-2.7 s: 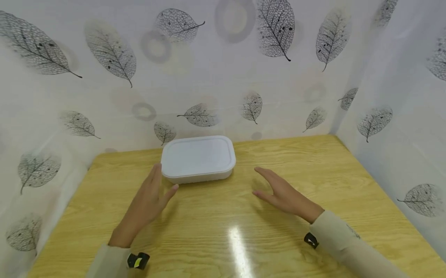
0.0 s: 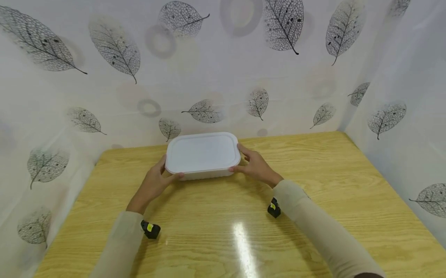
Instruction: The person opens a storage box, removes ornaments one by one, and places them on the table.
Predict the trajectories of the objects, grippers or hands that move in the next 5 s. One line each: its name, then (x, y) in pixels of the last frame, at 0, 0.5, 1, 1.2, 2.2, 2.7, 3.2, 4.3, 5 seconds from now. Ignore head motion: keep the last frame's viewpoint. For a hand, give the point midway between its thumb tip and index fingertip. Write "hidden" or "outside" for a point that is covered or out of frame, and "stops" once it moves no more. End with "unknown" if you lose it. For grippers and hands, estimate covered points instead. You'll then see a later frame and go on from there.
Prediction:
white plastic box lid: (203, 152) (203, 152) (203, 150) (202, 151) (205, 175) (207, 189) (209, 201) (209, 209) (210, 209)
right hand: (233, 156) (233, 156) (233, 155) (234, 156) (243, 179) (245, 193) (248, 206) (246, 214) (244, 217)

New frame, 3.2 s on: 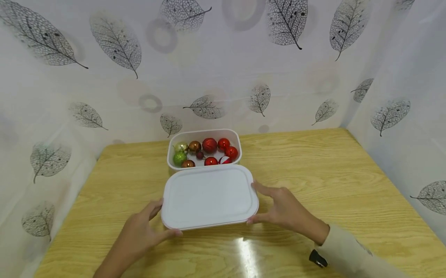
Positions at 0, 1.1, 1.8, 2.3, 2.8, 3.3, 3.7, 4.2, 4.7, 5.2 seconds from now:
left hand: (172, 215) (176, 218) (176, 220) (178, 222) (178, 219) (170, 187) (166, 171) (166, 165) (168, 162) (169, 161)
right hand: (249, 202) (247, 210) (245, 213) (246, 212) (247, 208) (243, 182) (234, 168) (221, 161) (214, 156) (211, 158)

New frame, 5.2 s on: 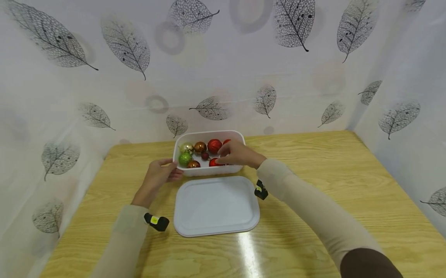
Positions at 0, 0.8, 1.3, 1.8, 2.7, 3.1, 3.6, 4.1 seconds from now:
red and white ball ornament: hidden (232, 162) (228, 163) (223, 163) (219, 162) (217, 162) (220, 158) (228, 146)
right hand: (217, 159) (223, 155) (222, 158) (220, 161) (217, 162) (216, 162) (218, 157) (225, 147)

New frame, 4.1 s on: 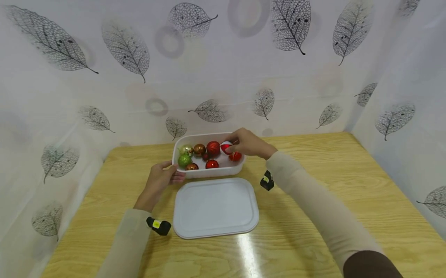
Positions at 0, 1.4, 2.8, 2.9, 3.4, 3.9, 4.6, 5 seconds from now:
red and white ball ornament: (227, 148) (262, 146) (259, 153) stops
right hand: (224, 148) (263, 144) (260, 150) (260, 150) (262, 146) (257, 141) (238, 144) (227, 150)

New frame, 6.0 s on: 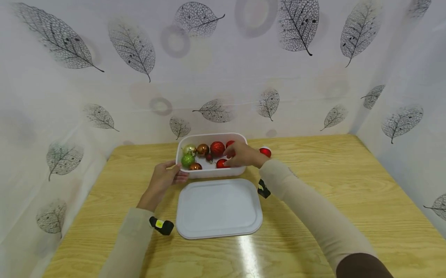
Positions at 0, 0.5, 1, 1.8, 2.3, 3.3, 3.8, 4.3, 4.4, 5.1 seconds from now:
shiny red ball ornament: (222, 164) (220, 164) (218, 163) (216, 163) (216, 161) (224, 150) (239, 141) (257, 139) (261, 139) (280, 147)
right hand: (224, 161) (220, 164) (217, 163) (215, 164) (216, 161) (223, 150) (238, 141) (257, 138) (261, 137) (281, 145)

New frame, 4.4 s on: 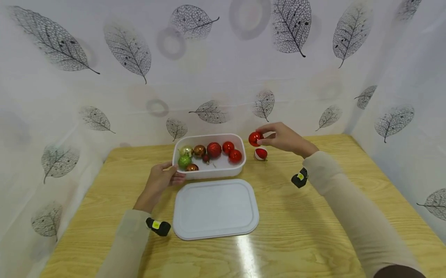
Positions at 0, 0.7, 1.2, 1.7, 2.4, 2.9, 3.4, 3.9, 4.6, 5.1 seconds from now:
shiny red ball ornament: (256, 139) (275, 147) (276, 154) stops
right hand: (257, 138) (276, 145) (277, 152) (275, 155) (275, 154) (278, 148) (267, 137) (247, 138) (229, 150) (226, 150)

